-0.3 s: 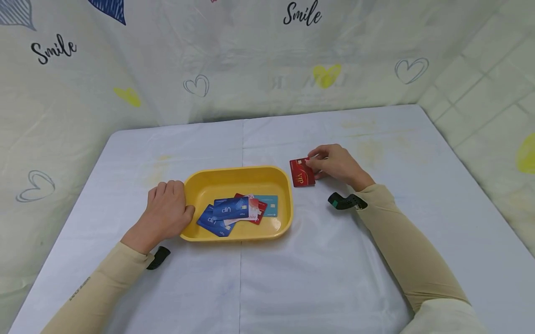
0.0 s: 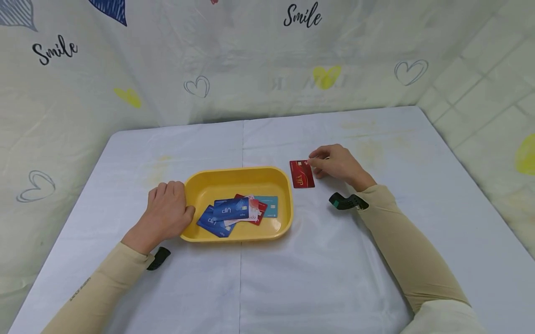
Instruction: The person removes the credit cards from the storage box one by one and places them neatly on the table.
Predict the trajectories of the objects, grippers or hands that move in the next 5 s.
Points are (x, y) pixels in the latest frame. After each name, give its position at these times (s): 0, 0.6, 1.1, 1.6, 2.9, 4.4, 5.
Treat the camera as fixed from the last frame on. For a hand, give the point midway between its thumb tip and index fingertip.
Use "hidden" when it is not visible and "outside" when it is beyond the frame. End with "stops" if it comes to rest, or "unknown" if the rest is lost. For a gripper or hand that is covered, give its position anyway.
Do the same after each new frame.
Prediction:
right hand: (317, 160) (314, 159) (303, 153) (292, 151) (245, 168) (228, 199) (230, 206)

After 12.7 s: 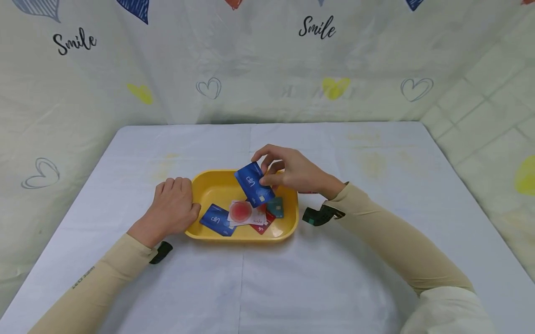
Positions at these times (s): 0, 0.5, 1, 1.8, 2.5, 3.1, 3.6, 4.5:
blue VIP card: (255, 185) (261, 180) (274, 173) (291, 169) (305, 167) (314, 167) (320, 168) (324, 170)
right hand: (264, 173) (273, 168) (286, 161) (304, 157) (319, 155) (328, 157) (335, 157) (338, 160)

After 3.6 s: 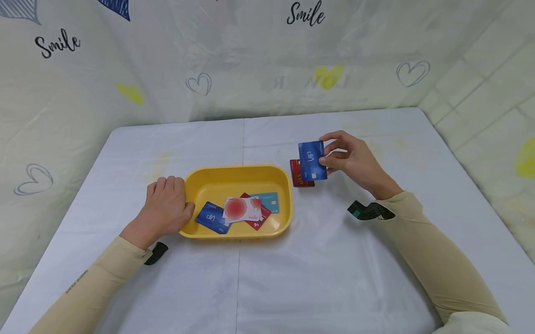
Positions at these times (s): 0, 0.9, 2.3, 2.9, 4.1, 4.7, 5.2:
right hand: (328, 150) (332, 152) (336, 157) (335, 159) (331, 163) (333, 163) (326, 164)

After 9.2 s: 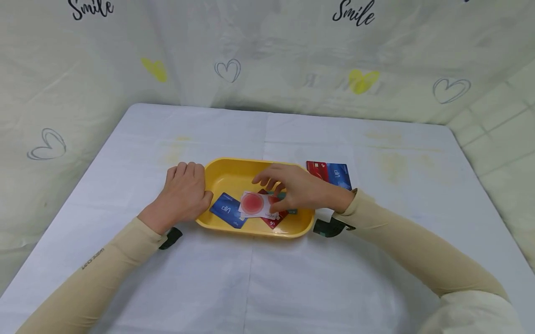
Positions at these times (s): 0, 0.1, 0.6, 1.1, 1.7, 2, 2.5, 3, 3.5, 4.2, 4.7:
right hand: (269, 196) (268, 198) (266, 205) (266, 206) (267, 208) (268, 209) (268, 211) (268, 211) (267, 204) stops

